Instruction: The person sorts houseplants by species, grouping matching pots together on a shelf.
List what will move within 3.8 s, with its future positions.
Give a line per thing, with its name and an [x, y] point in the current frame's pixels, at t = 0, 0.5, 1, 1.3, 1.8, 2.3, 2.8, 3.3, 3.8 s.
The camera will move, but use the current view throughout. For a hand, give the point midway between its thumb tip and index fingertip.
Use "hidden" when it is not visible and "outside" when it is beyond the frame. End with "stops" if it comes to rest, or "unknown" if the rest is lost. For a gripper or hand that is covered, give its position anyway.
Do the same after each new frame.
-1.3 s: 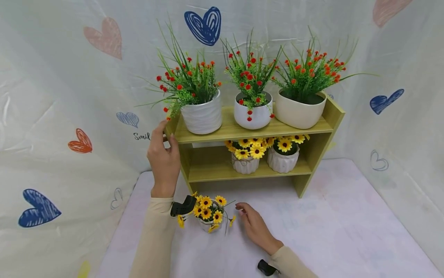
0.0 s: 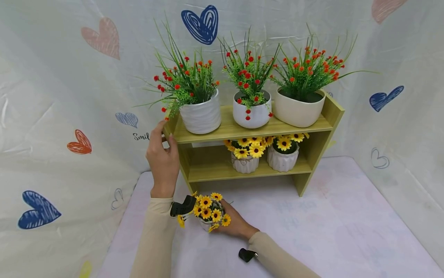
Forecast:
small white pot of yellow sunflowers: [210, 212] [212, 213] [223, 210] [225, 201] [216, 182] [207, 170] [201, 161] [198, 158] [200, 157]
right hand: [208, 216] [211, 216] [222, 213] [226, 203] [217, 183] [209, 172] [202, 165] [200, 161] [202, 159]

